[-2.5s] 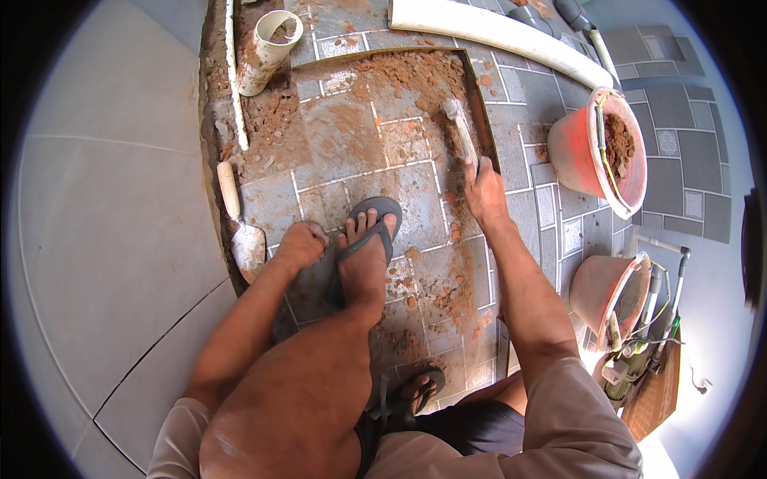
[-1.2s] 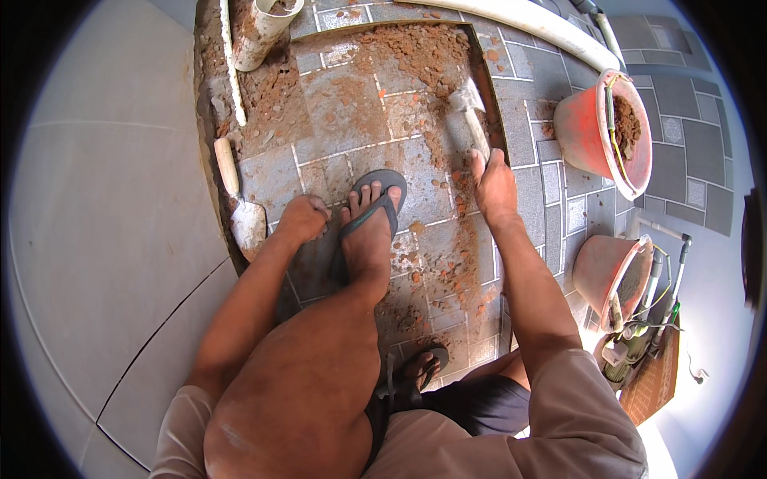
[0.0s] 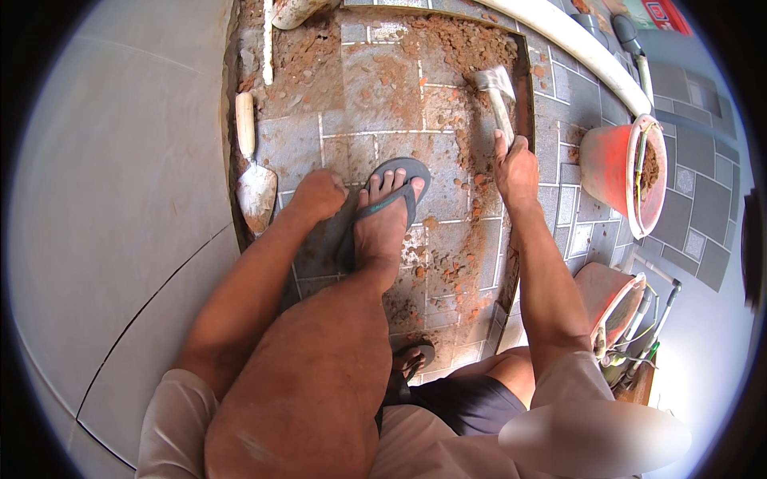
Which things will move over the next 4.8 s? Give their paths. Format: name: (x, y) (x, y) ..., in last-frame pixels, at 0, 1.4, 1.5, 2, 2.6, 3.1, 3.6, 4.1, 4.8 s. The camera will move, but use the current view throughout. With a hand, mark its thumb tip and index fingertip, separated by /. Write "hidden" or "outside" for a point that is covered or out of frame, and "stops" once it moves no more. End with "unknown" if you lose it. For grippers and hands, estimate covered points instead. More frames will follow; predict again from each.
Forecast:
hatchet with wooden handle: (502, 117) (500, 126) (518, 144) (495, 151) (498, 142) (514, 155) (494, 144) (510, 163) (517, 166)
right hand: (501, 135)/(515, 151) (500, 144)/(512, 165) (507, 153)/(516, 174) (493, 172)/(507, 190) (493, 161)/(510, 179) (499, 164)/(509, 185) (490, 162)/(503, 180) (501, 173)/(510, 192) (511, 178)/(523, 195)

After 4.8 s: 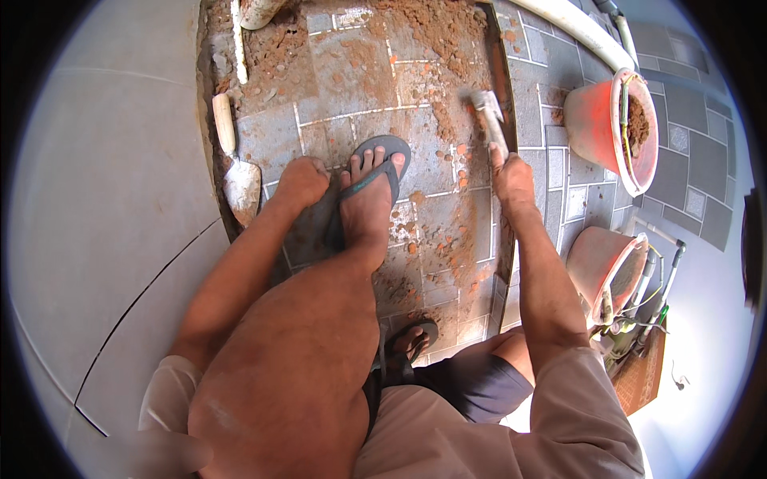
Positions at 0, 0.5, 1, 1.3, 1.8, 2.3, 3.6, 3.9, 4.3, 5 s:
hatchet with wooden handle: (495, 132) (480, 118) (495, 126) (493, 129) (470, 123) (488, 129) (483, 138) (486, 145) (470, 142) (461, 140)
right hand: (489, 143)/(505, 161) (479, 139)/(498, 153) (489, 138)/(504, 155) (492, 140)/(505, 162) (476, 142)/(492, 161) (479, 142)/(498, 160) (480, 148)/(492, 165) (479, 157)/(491, 175) (465, 162)/(482, 172) (463, 156)/(480, 169)

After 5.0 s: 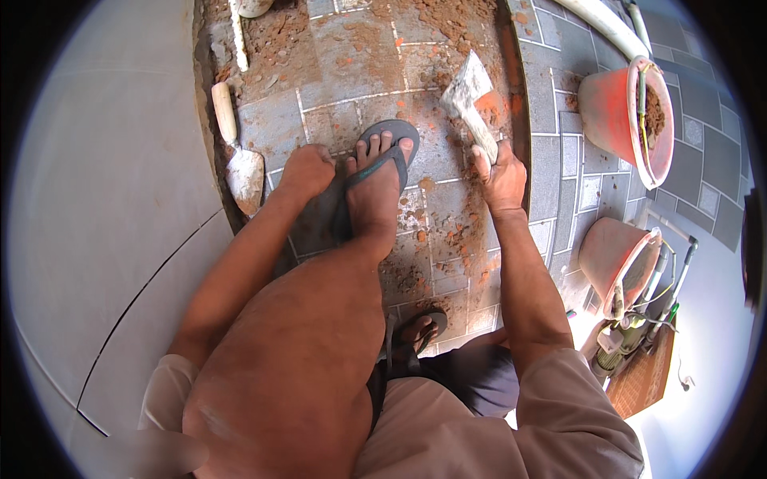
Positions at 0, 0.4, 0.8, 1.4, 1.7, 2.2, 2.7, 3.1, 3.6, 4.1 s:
hatchet with wooden handle: (478, 127) (502, 130) (498, 132) (494, 152) (552, 227) (552, 258) (547, 264) (547, 264) (550, 264) (482, 244)
left hand: (332, 161)/(329, 163) (333, 162)/(330, 165) (332, 162)/(330, 164) (326, 163)/(326, 168) (324, 169)/(322, 172) (393, 129)/(392, 134) (456, 118)/(468, 112) (462, 216)/(476, 218) (480, 130)/(502, 119) (397, 71)/(417, 51)
right hand: (480, 143)/(498, 157) (486, 146)/(502, 161) (489, 147)/(502, 166) (491, 172)/(481, 184) (541, 237)/(538, 238) (546, 264)/(550, 267) (478, 223)/(497, 244) (527, 203)/(539, 195) (546, 262)/(560, 258) (484, 248)/(494, 240)

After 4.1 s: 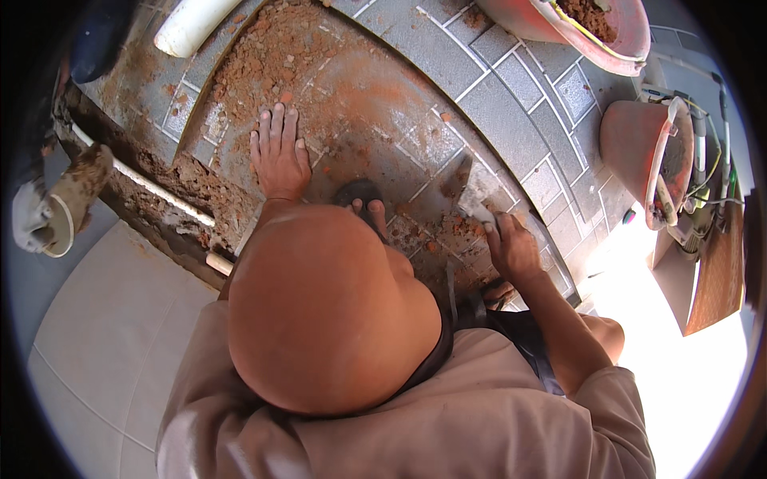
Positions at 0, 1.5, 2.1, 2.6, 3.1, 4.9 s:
hatchet with wooden handle: (489, 218) (377, 102) (367, 101) (478, 196) (499, 224) (478, 260)
right hand: (487, 228)/(496, 210) (381, 109)/(397, 98) (369, 105)/(388, 95) (465, 197)/(476, 195) (486, 223)/(501, 215) (457, 262)/(464, 250)

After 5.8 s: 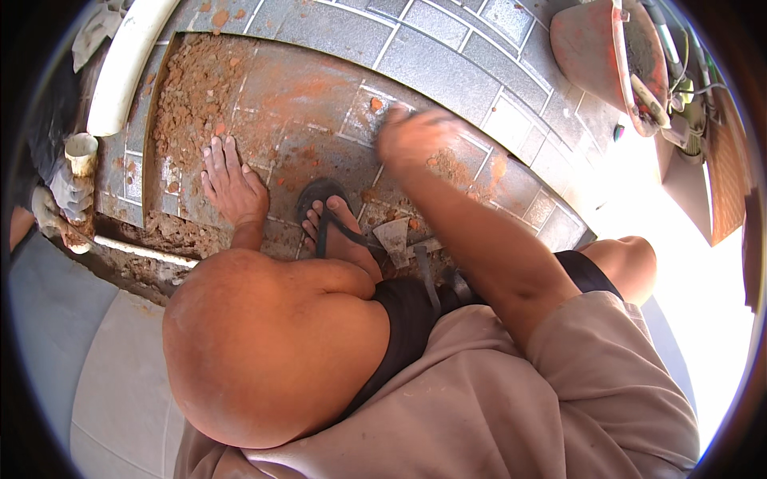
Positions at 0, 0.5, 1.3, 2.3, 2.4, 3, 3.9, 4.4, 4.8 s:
long grey tile strip: (465, 46) (465, 46) (465, 46) (472, 56) (472, 55) (642, 47) (445, 161) (361, 180) (339, 188)
left hand: (245, 165)/(230, 136) (249, 163)/(234, 134) (413, 158)/(430, 142) (346, 107)/(363, 81) (333, 96)/(347, 69) (472, 85)/(491, 42) (286, 166)/(298, 153) (227, 168)/(243, 155) (220, 174)/(235, 158)
right hand: (399, 105)/(442, 111) (289, 99)/(324, 75) (450, 144)/(456, 144) (538, 121)/(542, 97) (541, 125)/(549, 109) (619, 105)/(623, 67) (559, 169)/(540, 165) (487, 179)/(503, 173) (449, 182)/(453, 175)

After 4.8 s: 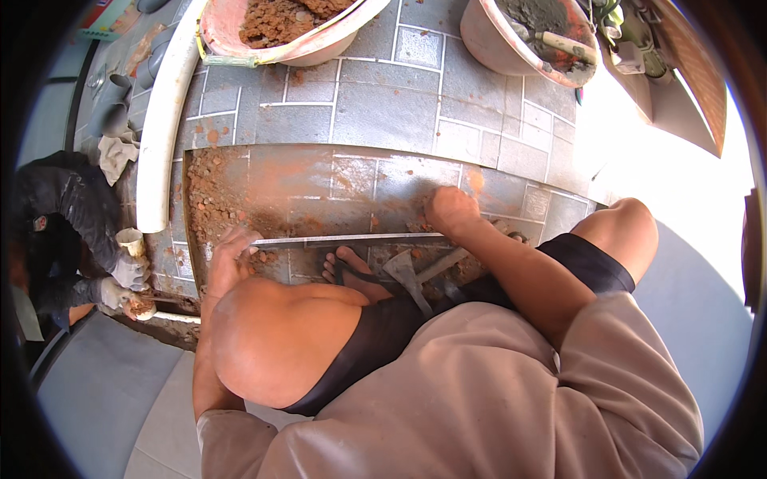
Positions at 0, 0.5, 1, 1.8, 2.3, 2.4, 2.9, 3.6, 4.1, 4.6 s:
long grey tile strip: (348, 241) (362, 220) (370, 164) (367, 153) stops
left hand: (247, 250)/(255, 236) (255, 230)/(258, 222) (272, 168)/(251, 153) (267, 148)/(255, 147) (269, 143)/(259, 141) (268, 143)/(258, 140) (274, 144)/(262, 139) (287, 141)/(267, 138) (289, 141)/(273, 141) (277, 143)/(264, 140)
right hand: (434, 208)/(439, 201) (463, 219)/(467, 213) (470, 181)/(480, 177) (463, 166)/(469, 169) (465, 165)/(479, 172) (466, 166)/(481, 173) (466, 167)/(474, 172) (468, 164)/(474, 161) (473, 169)/(473, 166) (460, 164)/(476, 173)

